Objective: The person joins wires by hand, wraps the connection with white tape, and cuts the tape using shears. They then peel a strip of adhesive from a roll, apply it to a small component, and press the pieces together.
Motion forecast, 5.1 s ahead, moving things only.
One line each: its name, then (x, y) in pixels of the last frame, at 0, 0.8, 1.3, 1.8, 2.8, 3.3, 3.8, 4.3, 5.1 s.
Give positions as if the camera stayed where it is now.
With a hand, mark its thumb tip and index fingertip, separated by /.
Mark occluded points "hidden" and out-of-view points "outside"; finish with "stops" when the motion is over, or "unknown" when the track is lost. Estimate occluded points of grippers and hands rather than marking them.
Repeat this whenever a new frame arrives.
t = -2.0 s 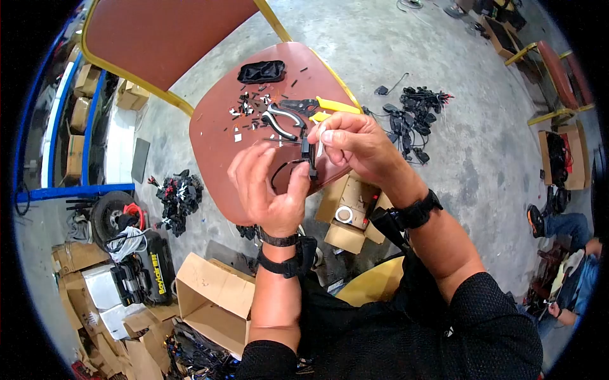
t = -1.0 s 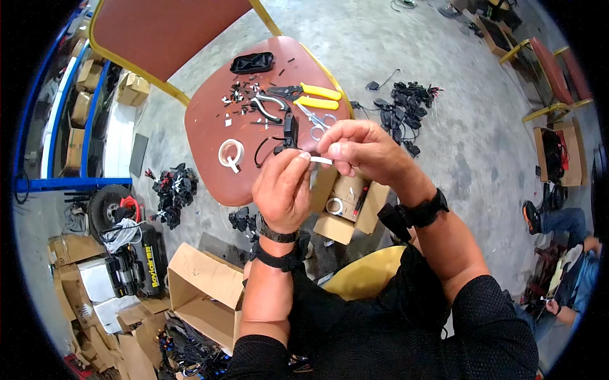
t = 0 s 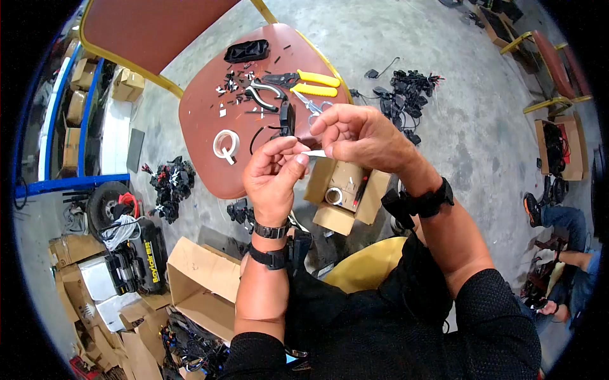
white adhesive tape strip: (315, 153) (296, 148) (271, 128) (269, 127) (276, 132) (264, 108) (264, 120) (262, 125) (258, 135)
short black cable with connector: (265, 128) (265, 128) (260, 136) (262, 137) (258, 143) (270, 132) (270, 133) (265, 137) (256, 143)
left hand: (301, 157)/(291, 138) (284, 154)/(272, 137) (263, 137)/(250, 118) (267, 136)/(254, 115) (268, 135)/(266, 124) (270, 137)/(254, 116) (267, 137)/(248, 115) (265, 139)/(251, 118) (256, 144)/(245, 125)
right hand: (331, 150)/(317, 139) (305, 151)/(306, 151) (279, 132)/(277, 138) (277, 130)/(272, 139) (288, 140)/(279, 121) (279, 108)/(279, 104) (275, 111)/(273, 110) (271, 117)/(271, 115) (263, 125)/(262, 124)

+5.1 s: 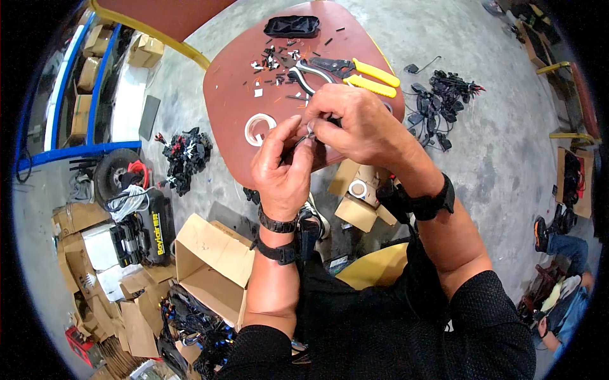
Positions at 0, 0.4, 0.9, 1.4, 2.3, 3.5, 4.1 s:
white adhesive tape strip: (310, 132) (306, 132) (306, 131) (300, 130) (305, 133) (308, 141) (310, 145)
short black cable with connector: (303, 139) (298, 141) (299, 142) (294, 139) (307, 140) (314, 153) (320, 142)
right hand: (319, 123)/(317, 120) (318, 123)/(316, 121) (316, 124)/(313, 122) (314, 124)/(312, 120) (313, 123)/(313, 123) (321, 147)/(322, 143) (328, 158)/(324, 154)

